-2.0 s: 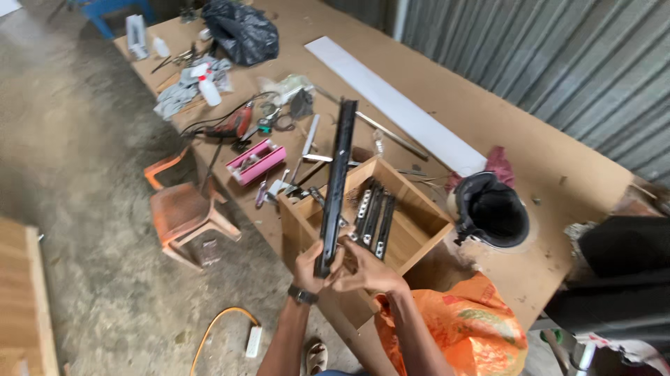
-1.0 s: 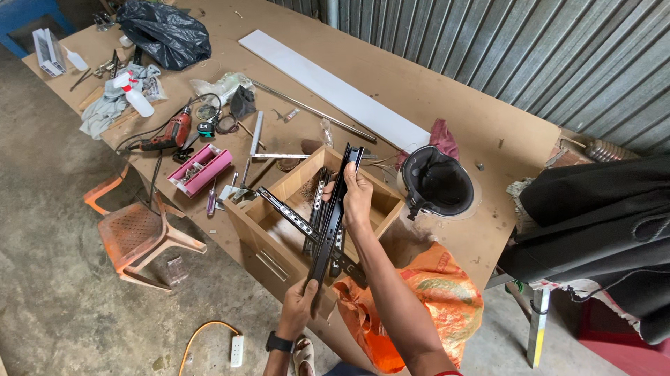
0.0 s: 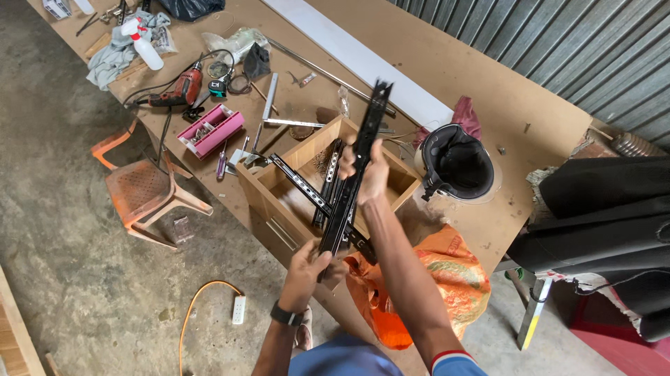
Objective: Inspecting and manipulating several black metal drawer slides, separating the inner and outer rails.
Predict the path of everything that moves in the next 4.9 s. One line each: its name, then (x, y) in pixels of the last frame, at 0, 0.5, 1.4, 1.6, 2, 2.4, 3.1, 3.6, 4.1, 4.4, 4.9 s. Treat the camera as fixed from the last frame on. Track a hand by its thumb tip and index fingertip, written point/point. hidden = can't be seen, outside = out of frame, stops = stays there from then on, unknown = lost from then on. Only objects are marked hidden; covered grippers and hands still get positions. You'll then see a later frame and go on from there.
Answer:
black metal drawer slide: (355, 172) (386, 162) (375, 133) (371, 120) (345, 168) (351, 187) stops
black metal drawer slide: (317, 203) (317, 203) (317, 203) (317, 203) (317, 203) (259, 168) (309, 219) (286, 189) (222, 225) (214, 238) (252, 255)
orange woven bag: (429, 287) (429, 287) (429, 287) (429, 287) (429, 287) (429, 287) (429, 287) (429, 287) (413, 276) (409, 276) (402, 287)
left hand: (331, 258)/(334, 250) (297, 312)/(298, 323) (313, 197)/(289, 167) (322, 179)/(308, 156) (330, 240)/(321, 226) (334, 239)/(325, 225) (276, 292)/(316, 283) (313, 264)/(317, 267) (332, 212)/(336, 218) (336, 217)/(329, 208) (339, 218)/(339, 212)
right hand: (380, 143)/(350, 146) (447, 87)/(413, 87) (407, 110)/(380, 110) (388, 128)/(353, 133) (354, 201)/(366, 202) (328, 236)/(340, 212) (359, 215)/(348, 212) (389, 341)/(372, 334) (399, 307)/(397, 293) (394, 282)/(402, 284) (385, 290)/(393, 281)

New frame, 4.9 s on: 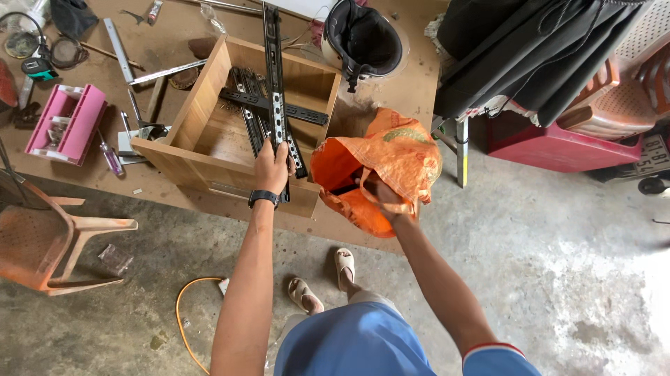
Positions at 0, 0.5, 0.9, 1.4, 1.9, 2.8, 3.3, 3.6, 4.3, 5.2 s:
black metal drawer slide: (276, 102) (249, 102) (218, 104) (160, 137) outside outside (17, 115) (18, 119) outside (100, 183)
thin black inner rail: hidden (357, 250) (358, 208) (301, 192) (287, 239) (268, 231) (258, 192) (260, 193) (240, 196) (176, 164)
left hand: (284, 142)/(279, 137) (246, 135)/(269, 137) (239, 147)/(247, 138) (221, 166)/(206, 148) (84, 159)/(88, 161) (72, 166)/(93, 166) (52, 84)/(40, 105) (46, 88)/(17, 109) (47, 118)/(26, 135) (184, 177)/(210, 166)
right hand: (360, 185)/(361, 176) (398, 318)/(373, 305) (372, 265)/(361, 265) (335, 246)/(322, 261) (339, 276)/(328, 256) (324, 266)/(313, 243) (307, 214)/(270, 217) (315, 205)/(282, 198) (297, 208)/(277, 209) (283, 203)/(276, 172)

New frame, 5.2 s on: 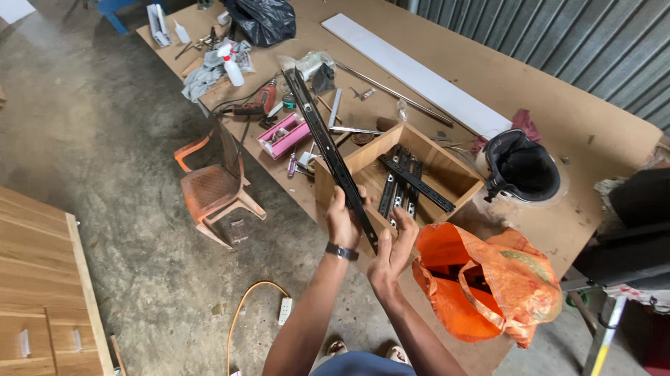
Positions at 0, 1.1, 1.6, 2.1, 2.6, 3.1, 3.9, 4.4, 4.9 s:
black metal drawer slide: (328, 155) (408, 189) (437, 165) (473, 148) (452, 167) (428, 177) (491, 137) (437, 128) (408, 160)
thin black inner rail: (340, 178) (393, 219) (385, 238) (357, 272) (392, 242) (412, 202) (380, 261) (425, 150) hidden
left hand: (337, 189)/(355, 192) (377, 250)/(380, 261) (354, 289)/(355, 299) (308, 325)/(308, 337) (361, 300)/(348, 269) (389, 259)/(389, 253) (331, 322)/(335, 325) (405, 204)/(387, 175) (391, 221)/(381, 215)
right hand: (390, 237)/(398, 215) (425, 178)/(395, 172) (459, 150)/(433, 140) (516, 119)/(491, 106) (481, 143)/(457, 136) (441, 168)/(421, 166) (516, 110)/(495, 105) (457, 108)/(433, 104) (414, 187)/(434, 184)

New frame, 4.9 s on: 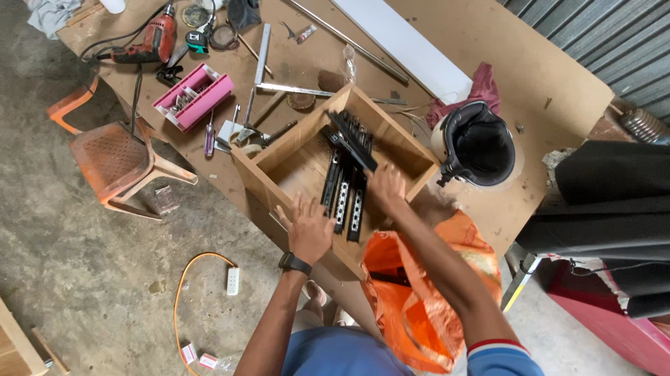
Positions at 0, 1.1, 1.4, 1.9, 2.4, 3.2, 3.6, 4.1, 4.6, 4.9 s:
black metal drawer slide: (345, 148) (221, 244) (197, 177) (268, 124) (288, 124) stops
black metal drawer slide: (354, 143) (218, 243) (196, 174) (267, 122) (291, 125) stops
black metal drawer slide: (359, 190) (359, 190) (359, 190) (365, 184) (347, 138) (223, 97) (196, 95) (202, 112) (227, 104) (254, 109)
left hand: (333, 222)/(323, 212) (226, 231)/(236, 234) (214, 182)/(200, 156) (269, 140)/(266, 127) (322, 141)/(333, 139) (173, 59)/(219, 54) (121, 72)/(187, 72) (140, 89)/(188, 79) (215, 105)/(220, 87) (246, 112)/(258, 99)
right hand: (361, 174)/(384, 168) (338, 228)/(341, 218) (336, 210)/(372, 206) (358, 194)/(359, 198) (338, 167)/(337, 171) (313, 224)/(307, 233) (321, 229)/(322, 239) (302, 233)/(305, 236) (290, 222)/(310, 244) (291, 199)/(318, 224)

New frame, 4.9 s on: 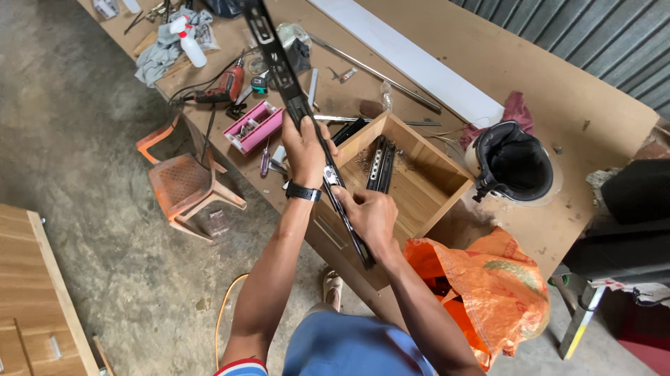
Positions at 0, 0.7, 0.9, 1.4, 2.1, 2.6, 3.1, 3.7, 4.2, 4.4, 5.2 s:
black metal drawer slide: (308, 123) (340, 150) (350, 162) (345, 176) (355, 178) (361, 180) (357, 183) (359, 178) (359, 182) (353, 174) (307, 127)
thin black inner rail: hidden hidden hidden hidden hidden hidden (470, 347) (454, 313) (419, 204) (416, 208) (351, 230)
thin black inner rail: hidden hidden hidden hidden hidden hidden (466, 344) (460, 317) (387, 207) stops
left hand: (304, 122)/(313, 112) (326, 153)/(348, 160) (338, 167)/(347, 166) (353, 179)/(357, 178) (362, 190)/(359, 182) (370, 189)/(369, 181) (366, 190)/(366, 181) (368, 186)/(368, 188) (368, 182)/(368, 180) (349, 174)/(363, 177) (299, 135)/(320, 137)
right hand: (335, 196)/(358, 220) (340, 160)/(383, 141) (343, 138)/(388, 119) (376, 268)/(374, 255) (488, 310)/(492, 284) (424, 301)/(427, 289) (461, 344)/(474, 347) (447, 370)/(454, 351) (417, 232)/(419, 238) (415, 248)/(411, 246) (369, 290)/(372, 263)

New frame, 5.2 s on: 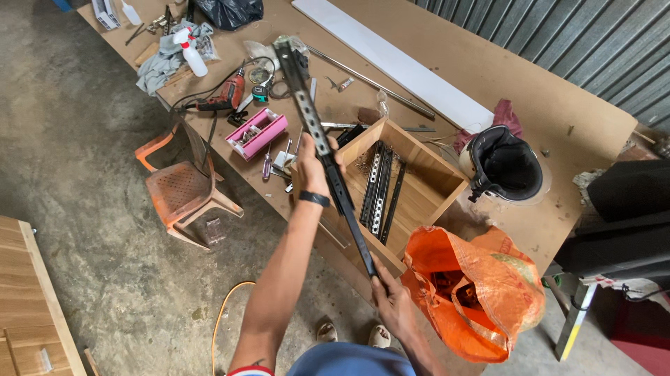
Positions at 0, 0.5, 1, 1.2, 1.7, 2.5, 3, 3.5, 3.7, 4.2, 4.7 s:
black metal drawer slide: (315, 131) (316, 125) (317, 127) (311, 132) (287, 130) (268, 129) (280, 140) (287, 167) (289, 160) (264, 147) (245, 127)
thin black inner rail: (356, 230) (352, 214) (352, 213) (350, 218) (354, 239) (345, 224) (431, 234) (411, 212) (442, 209) (364, 242) (332, 235)
left hand: (308, 139)/(327, 141) (311, 142)/(335, 152) (314, 147)/(337, 156) (309, 148)/(332, 155) (299, 139)/(294, 129) (272, 129)/(273, 125) (274, 135)/(285, 135) (299, 171)/(293, 155) (300, 173)/(294, 156) (251, 144)/(263, 141) (234, 132)/(257, 124)
right hand: (375, 288)/(377, 262) (370, 273)/(371, 249) (370, 269)/(372, 249) (371, 272)/(368, 251) (375, 274)/(359, 251) (386, 264)/(365, 270) (383, 245)/(379, 244) (412, 208)/(418, 169) (445, 193)/(461, 154) (376, 270)/(368, 259) (363, 282)/(363, 297)

